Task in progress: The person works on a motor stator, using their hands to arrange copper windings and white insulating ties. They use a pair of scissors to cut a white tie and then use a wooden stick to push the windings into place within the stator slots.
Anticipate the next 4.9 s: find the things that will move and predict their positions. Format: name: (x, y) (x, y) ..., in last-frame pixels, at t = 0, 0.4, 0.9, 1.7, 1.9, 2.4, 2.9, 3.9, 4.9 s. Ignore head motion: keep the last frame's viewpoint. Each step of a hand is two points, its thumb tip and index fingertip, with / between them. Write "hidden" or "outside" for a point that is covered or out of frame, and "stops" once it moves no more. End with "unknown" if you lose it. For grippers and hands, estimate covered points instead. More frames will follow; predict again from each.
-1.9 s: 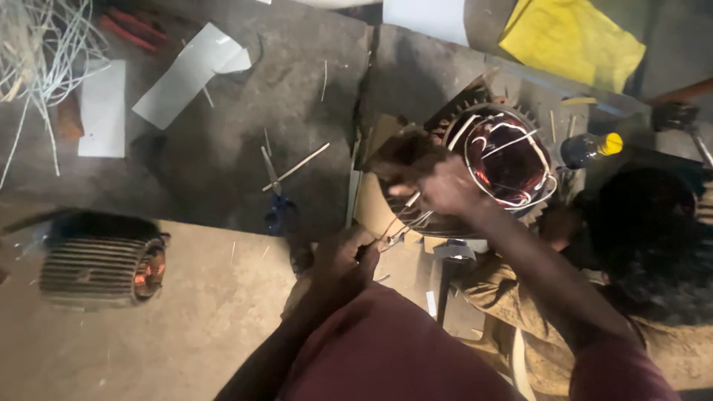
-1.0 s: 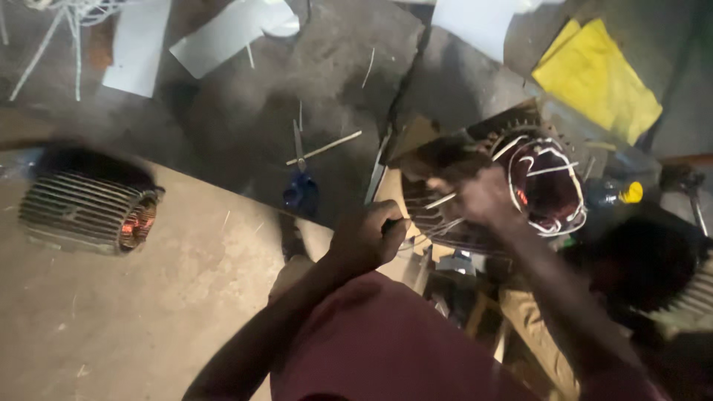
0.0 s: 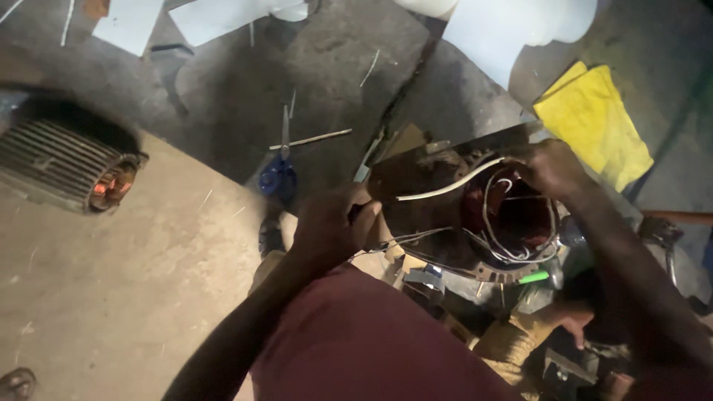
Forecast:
thick white-sleeved lead wire: (451, 188) (447, 184) (436, 185) (539, 164) (539, 164) (539, 164) (539, 164) (535, 198) hidden
pair of thin white-sleeved lead wires: (418, 236) (418, 236) (418, 236) (430, 232) (432, 232) (440, 236) (437, 241) (450, 238) (437, 237)
left hand: (375, 208)/(372, 200) (367, 196)/(359, 199) (356, 202)/(350, 199) (433, 243)/(438, 234) (427, 242)/(429, 227) (425, 251)/(431, 238) (438, 232)/(433, 238) (444, 233)/(441, 241) (414, 237)/(411, 238)
right hand: (511, 167)/(499, 157) (505, 164)/(500, 151) (493, 170)/(488, 160) (498, 222)/(450, 223) (507, 217)/(492, 207) (511, 175)/(490, 192) (497, 241)/(476, 209) (481, 252)/(470, 217) (510, 221)/(477, 206)

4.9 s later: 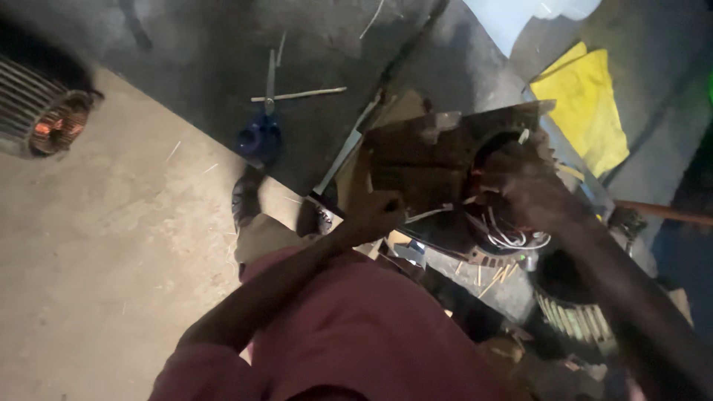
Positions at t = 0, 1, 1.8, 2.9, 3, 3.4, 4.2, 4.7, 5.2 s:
thick white-sleeved lead wire: hidden (488, 176) (484, 179) (465, 181) stops
pair of thin white-sleeved lead wires: (427, 214) (443, 209) (427, 211) (423, 214) (423, 213) (411, 215) (411, 215) (404, 217) (398, 218)
short white insulating sleeve: hidden (364, 196) hidden (354, 227) (355, 225) (348, 221) (333, 212) (313, 217) hidden
left hand: (404, 212)/(399, 213) (434, 218)/(425, 210) (404, 220)/(403, 208) (411, 208)/(398, 225) (419, 203)/(407, 222) (404, 173)/(400, 169) (338, 222)/(345, 196) (309, 222)/(315, 209) (297, 247)/(301, 240)
right hand: (506, 204)/(474, 185) (502, 155)/(498, 136) (533, 152)/(523, 129) (483, 176)/(483, 145) (477, 166)/(488, 138) (467, 170)/(472, 150) (334, 242)/(326, 246) (349, 242)/(347, 243) (331, 240)/(340, 232)

